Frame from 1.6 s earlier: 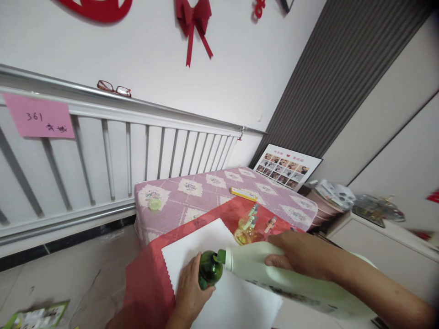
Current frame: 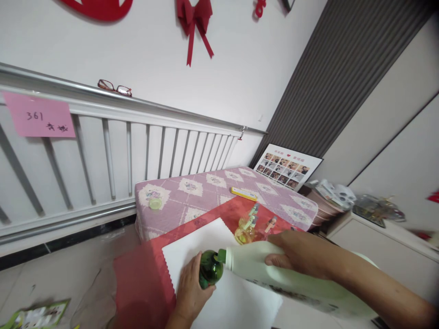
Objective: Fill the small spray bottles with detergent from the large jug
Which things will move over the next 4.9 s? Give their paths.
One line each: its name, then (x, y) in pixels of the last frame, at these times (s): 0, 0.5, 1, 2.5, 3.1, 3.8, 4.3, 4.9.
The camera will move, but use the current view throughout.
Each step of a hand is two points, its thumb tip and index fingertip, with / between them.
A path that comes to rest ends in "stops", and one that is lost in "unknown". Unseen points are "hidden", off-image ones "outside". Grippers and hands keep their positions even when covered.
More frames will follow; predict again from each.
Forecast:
large pale green detergent jug: (288, 275) (288, 274) (289, 274) (295, 275) (296, 275) (298, 275) (297, 275) (298, 283)

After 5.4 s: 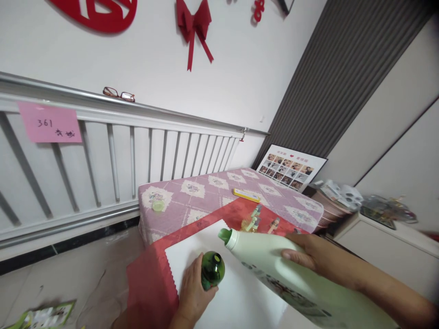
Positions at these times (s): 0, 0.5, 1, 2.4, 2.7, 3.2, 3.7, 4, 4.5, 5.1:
large pale green detergent jug: (295, 277) (299, 286) (297, 286) (290, 278) (289, 276) (289, 275) stops
right hand: (280, 250)/(287, 258) (280, 258)/(289, 262) (276, 262)/(287, 266) (270, 260)/(277, 260) (270, 261)/(276, 260) stops

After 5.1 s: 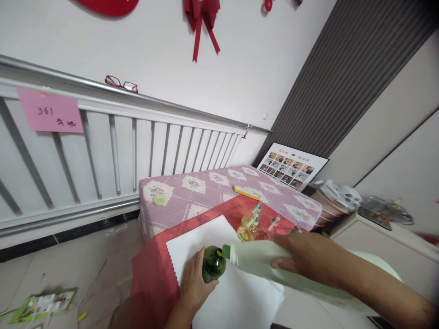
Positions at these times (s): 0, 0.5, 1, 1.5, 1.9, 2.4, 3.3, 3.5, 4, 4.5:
large pale green detergent jug: (296, 271) (296, 270) (295, 269) (295, 269) (295, 268) (296, 268) (293, 267) (293, 266) (295, 272) (286, 275)

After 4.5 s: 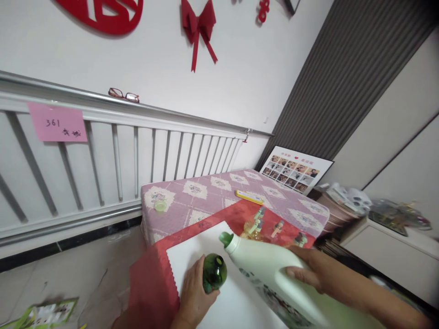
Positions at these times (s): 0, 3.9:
large pale green detergent jug: (288, 285) (229, 222)
right hand: (284, 264)/(280, 266) (283, 253)/(270, 248)

